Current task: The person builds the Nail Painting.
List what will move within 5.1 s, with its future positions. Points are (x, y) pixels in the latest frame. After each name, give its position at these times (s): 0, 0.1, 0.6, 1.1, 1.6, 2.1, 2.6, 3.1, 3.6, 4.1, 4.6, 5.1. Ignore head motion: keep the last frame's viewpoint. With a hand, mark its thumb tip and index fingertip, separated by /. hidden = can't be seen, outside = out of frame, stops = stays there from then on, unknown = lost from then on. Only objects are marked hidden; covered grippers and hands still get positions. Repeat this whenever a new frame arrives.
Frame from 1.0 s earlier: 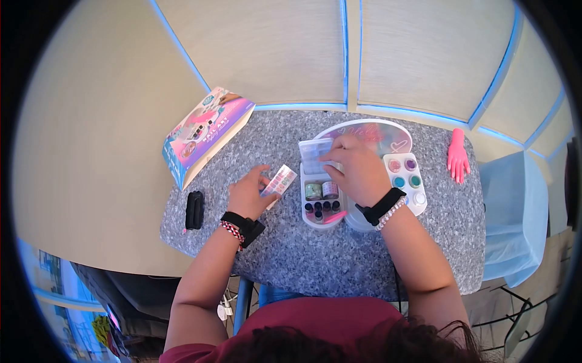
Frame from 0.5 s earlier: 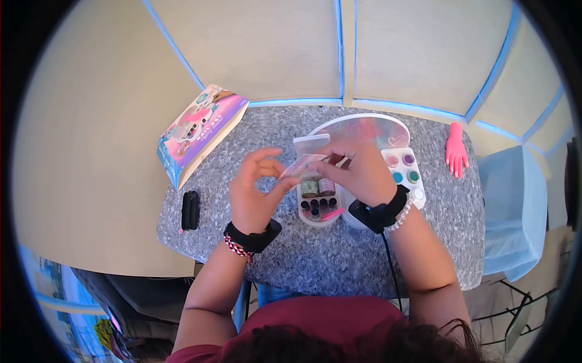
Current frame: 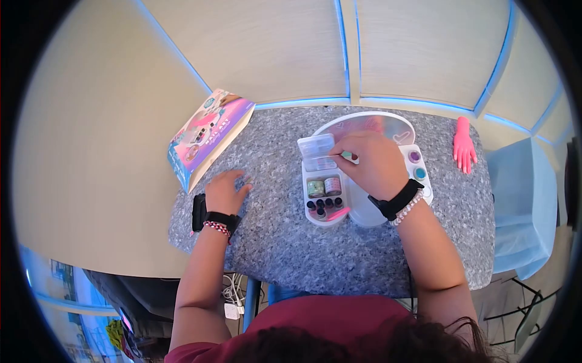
pink practice hand: (464, 145) (464, 145) (464, 145) (464, 145) (464, 145) (464, 142) (439, 163) (379, 177) (367, 173) (366, 166) stops
left hand: (247, 184)/(240, 172) (247, 184)/(240, 174) (249, 180)/(242, 175) (298, 176)/(297, 173) (312, 172)/(317, 171) (286, 149)/(287, 143) (286, 155)/(290, 152) (286, 156)/(291, 153) (289, 159)/(293, 155) (292, 158)/(296, 156) (277, 149)/(287, 148) (263, 147)/(277, 152)
right hand: (338, 155)/(338, 153) (339, 156)/(337, 154) (331, 159)/(335, 142) (390, 174)/(391, 163) (429, 164)/(427, 158) (459, 147)/(475, 134) (455, 158)/(437, 136) (367, 201)/(380, 160) (356, 201)/(365, 163) (346, 193)/(365, 156) (444, 151)/(443, 141) (455, 162)/(446, 167)

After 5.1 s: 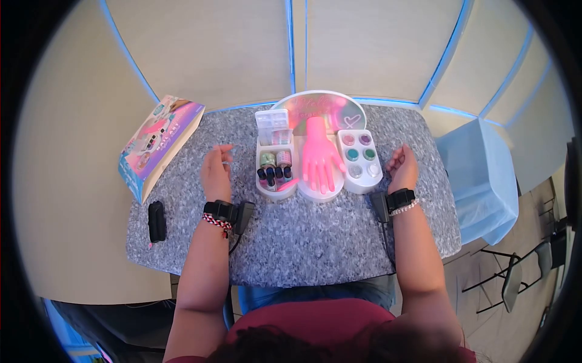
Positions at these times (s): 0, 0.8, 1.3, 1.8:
left hand: (216, 143)/(230, 148) (218, 143)/(226, 161) stops
right hand: (405, 142)/(396, 148) (408, 142)/(403, 160) stops

